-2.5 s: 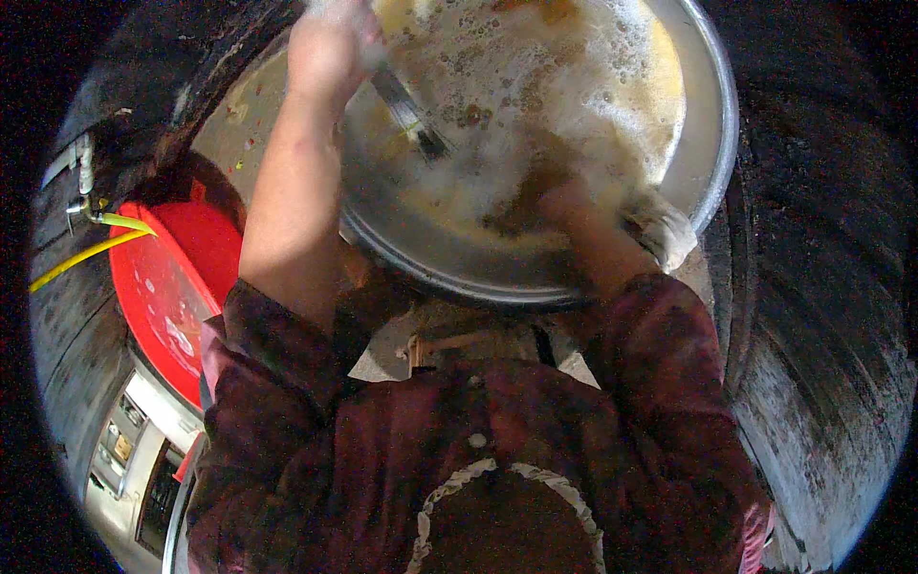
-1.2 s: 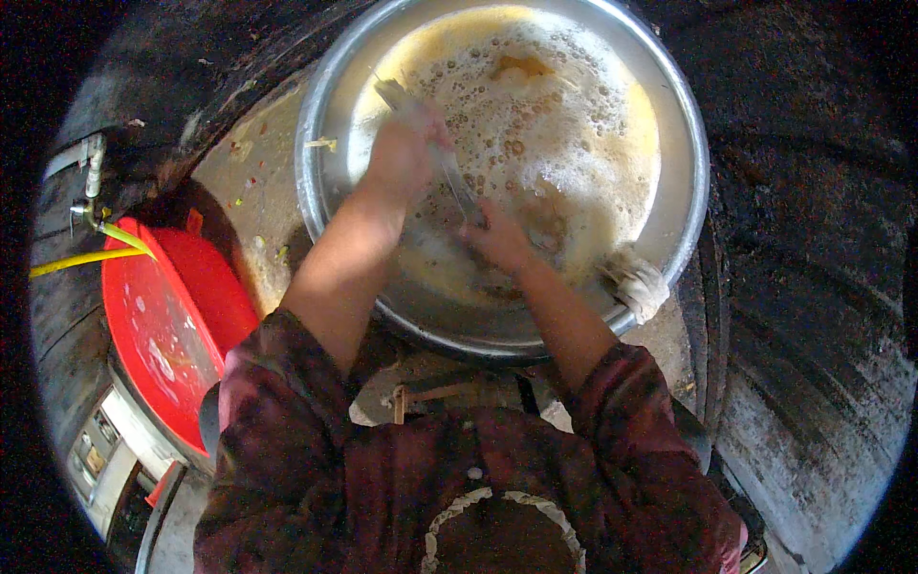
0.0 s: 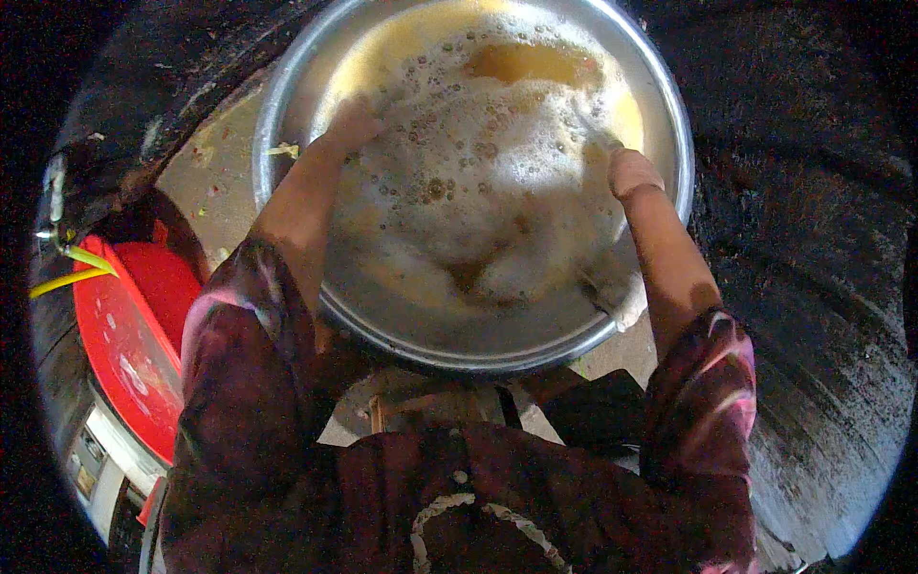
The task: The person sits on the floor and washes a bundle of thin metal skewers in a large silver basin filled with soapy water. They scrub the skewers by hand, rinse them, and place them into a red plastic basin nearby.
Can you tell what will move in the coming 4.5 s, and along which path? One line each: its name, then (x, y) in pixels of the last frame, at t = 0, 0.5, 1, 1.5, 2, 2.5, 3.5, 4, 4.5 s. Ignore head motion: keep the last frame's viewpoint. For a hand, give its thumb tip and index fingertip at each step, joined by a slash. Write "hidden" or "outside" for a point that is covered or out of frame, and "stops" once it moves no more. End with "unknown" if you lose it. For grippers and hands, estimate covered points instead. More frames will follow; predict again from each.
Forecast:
bundle of thin metal skewers: (600, 133) (574, 243) (563, 292) (592, 277) (590, 209) (511, 212) (618, 204) (563, 284) (610, 151)
left hand: (388, 123)/(372, 110) (447, 211)/(445, 195) (467, 242)/(476, 227) (448, 269)/(448, 265) (487, 293)/(486, 288) (535, 341)/(532, 334) (412, 175)/(404, 148) (470, 314)/(466, 291) (402, 169)/(398, 160)
right hand: (619, 159)/(619, 160) (606, 277)/(601, 259) (616, 305)/(615, 303) (652, 295)/(645, 291) (628, 279)/(623, 269) (525, 259)/(519, 256) (639, 231)/(634, 224) (599, 300)/(600, 298) (645, 205)/(645, 196)

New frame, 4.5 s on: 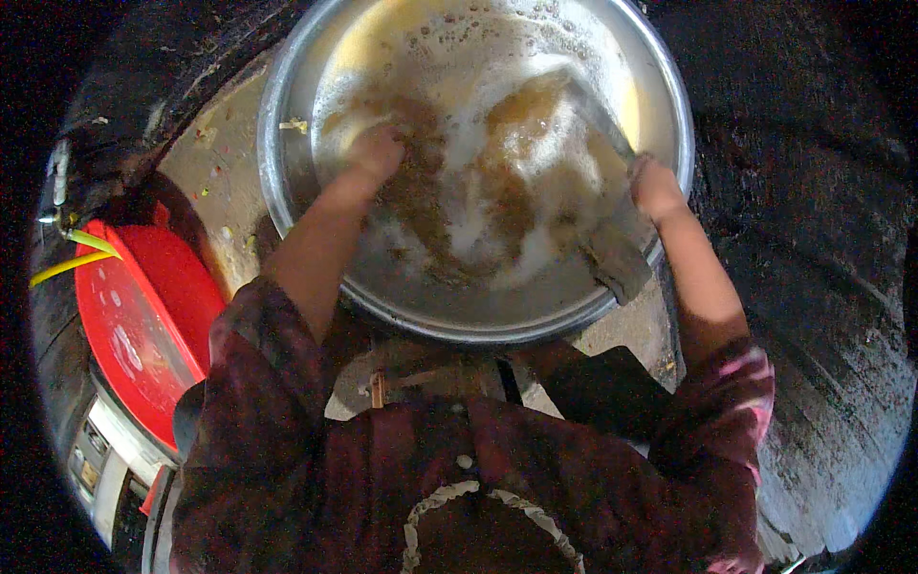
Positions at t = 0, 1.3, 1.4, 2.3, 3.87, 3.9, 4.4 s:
bundle of thin metal skewers: (605, 126) (458, 253) (473, 262) (579, 173) (500, 140) (500, 136) (665, 106)
metal ladle: hidden hidden hidden (420, 159) (204, 195) (184, 216) (169, 372)
left hand: (401, 147)/(396, 139) (374, 173)/(372, 161) (395, 180)/(397, 173) (424, 135)/(425, 115) (195, 235)/(198, 250) (181, 246)/(185, 260) (162, 382)/(152, 381)
right hand: (641, 179)/(641, 170) (515, 271)/(516, 265) (530, 276)/(528, 269) (600, 224)/(601, 220) (522, 204)/(525, 204) (522, 205)/(525, 205) (691, 197)/(686, 192)

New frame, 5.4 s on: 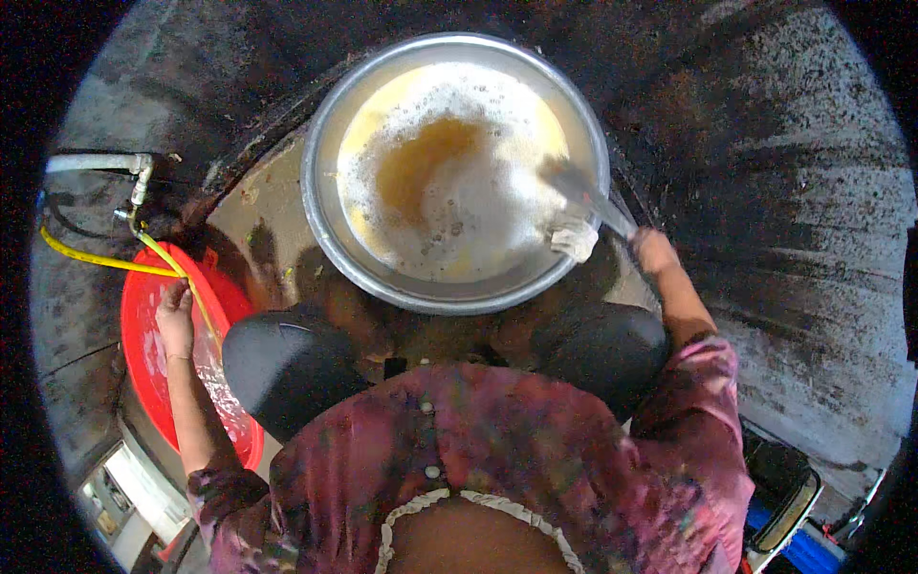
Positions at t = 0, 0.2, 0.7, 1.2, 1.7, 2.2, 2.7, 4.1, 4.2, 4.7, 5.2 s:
bundle of thin metal skewers: (598, 205) (569, 155) (540, 114) (531, 206) (522, 230) (493, 115) (423, 228) (496, 193) (496, 196) (402, 146) (382, 126)
left hand: (186, 294)/(184, 281) (224, 224)/(224, 203) (373, 155)/(362, 132) (444, 232)/(441, 222) (448, 293)/(446, 291) (392, 210)/(386, 206) (353, 174)/(347, 165) (444, 173)/(460, 155) (437, 206)/(440, 190) (378, 190)/(371, 188) (338, 162)/(336, 170)
right hand: (634, 239)/(639, 242) (618, 188)/(621, 189) (568, 124)/(571, 127) (559, 220)/(561, 220) (562, 228)/(559, 227) (498, 123)/(503, 124) (450, 239)/(449, 234) (543, 211)/(549, 217) (542, 212)/(541, 214) (586, 219)/(584, 188) (581, 225)/(579, 199)

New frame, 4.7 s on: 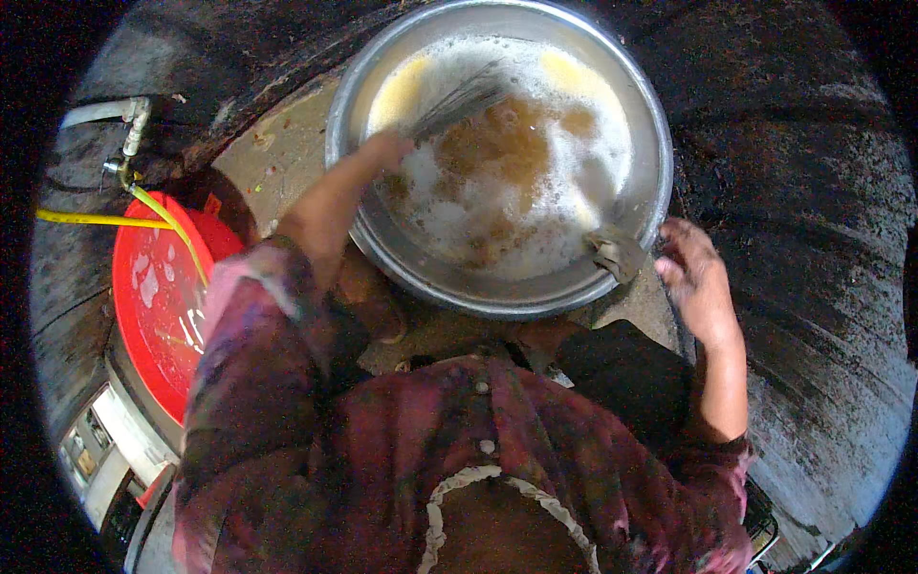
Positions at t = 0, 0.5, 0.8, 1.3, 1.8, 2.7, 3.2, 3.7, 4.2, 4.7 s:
bundle of thin metal skewers: (448, 110) (434, 88) (330, 161) (326, 172) (525, 155) (587, 184) (577, 180) (577, 147) (594, 151) (500, 157)
left hand: (412, 156)/(403, 152) (375, 125)/(368, 131) (285, 195)/(274, 205) (280, 219)/(277, 225) (431, 240)/(422, 262) (493, 244)/(496, 247) (483, 252)/(481, 252) (493, 236)/(490, 237) (495, 239)/(495, 237) (449, 202)/(435, 201)
right hand: (661, 264)/(667, 229) (651, 266)/(655, 236) (644, 266)/(648, 240) (637, 261)/(639, 240) (586, 179)/(566, 161) (682, 158)/(679, 134) (731, 159)/(729, 145) (588, 168)/(575, 156) (634, 158)/(625, 118) (642, 164)/(632, 159)

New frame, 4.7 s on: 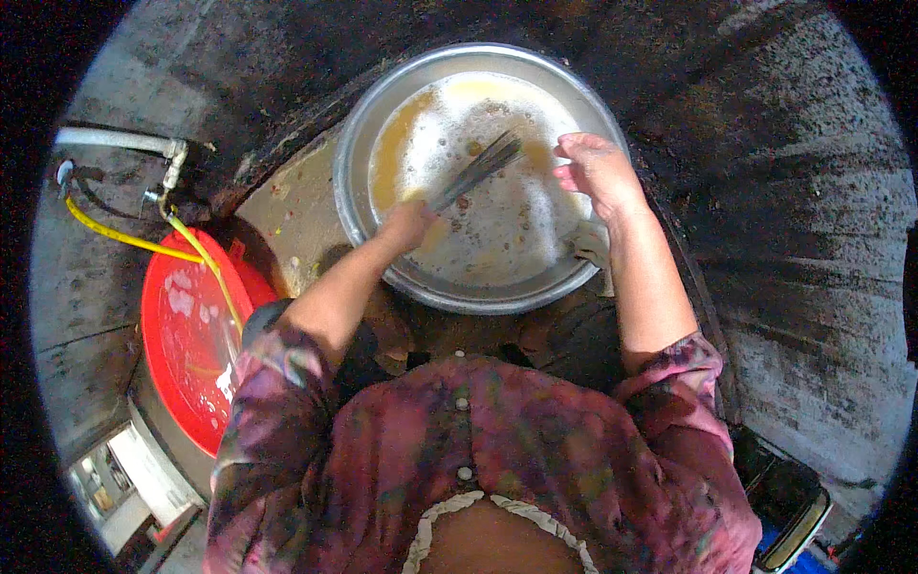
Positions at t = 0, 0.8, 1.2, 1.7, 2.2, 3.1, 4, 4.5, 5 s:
bundle of thin metal skewers: (470, 175) (408, 180) (353, 181) (334, 211) (307, 187) (355, 170) (363, 205) (361, 188) (390, 181)
left hand: (435, 217)/(424, 219) (388, 208)/(385, 208) (305, 209)/(294, 213) (295, 242)/(285, 247) (278, 240)/(278, 252) (346, 300)/(362, 309) (368, 311)/(382, 323) (383, 310)/(388, 333) (398, 326)/(393, 321)
right hand: (565, 141)/(561, 143) (577, 163)/(569, 161) (581, 167)/(574, 166) (570, 172)/(566, 170) (569, 167)/(564, 166) (358, 150)/(349, 151) (438, 117)/(417, 119) (412, 121)/(424, 130) (532, 11)/(529, 15)

